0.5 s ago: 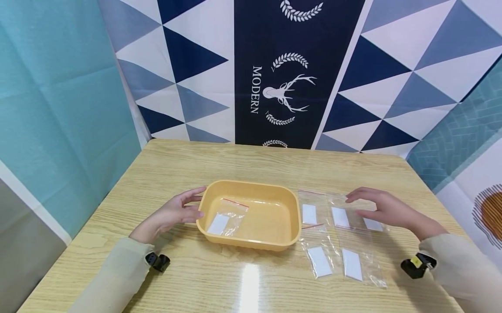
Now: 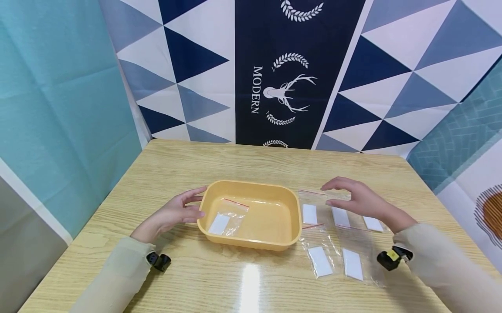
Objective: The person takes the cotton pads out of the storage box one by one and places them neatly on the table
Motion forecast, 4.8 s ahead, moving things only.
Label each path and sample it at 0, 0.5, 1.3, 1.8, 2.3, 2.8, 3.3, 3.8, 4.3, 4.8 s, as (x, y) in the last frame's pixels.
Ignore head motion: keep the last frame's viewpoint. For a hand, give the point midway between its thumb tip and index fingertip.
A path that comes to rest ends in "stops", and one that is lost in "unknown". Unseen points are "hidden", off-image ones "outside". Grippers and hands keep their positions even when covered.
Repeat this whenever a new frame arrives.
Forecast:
right hand: (332, 197) (303, 186) (269, 177) (256, 175) (237, 187) (228, 211) (229, 221) (229, 224) (229, 222) (230, 215)

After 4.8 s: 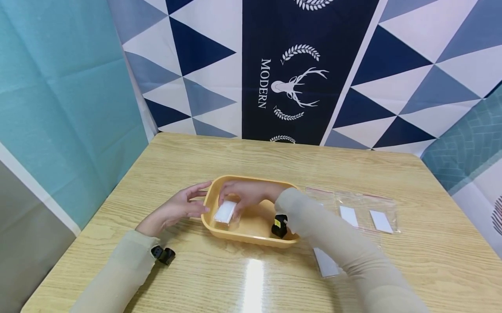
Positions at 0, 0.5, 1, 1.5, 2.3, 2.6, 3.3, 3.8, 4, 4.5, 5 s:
white cotton pad in clear zip bag: (226, 212) (231, 208) (238, 206) (252, 210) (287, 217) (310, 220) (365, 232) (392, 249) (398, 254) (408, 266) hidden
right hand: (235, 213) (239, 208) (248, 207) (261, 211) (296, 216) (319, 217) (375, 231) (401, 246) (408, 251) (415, 264) unknown

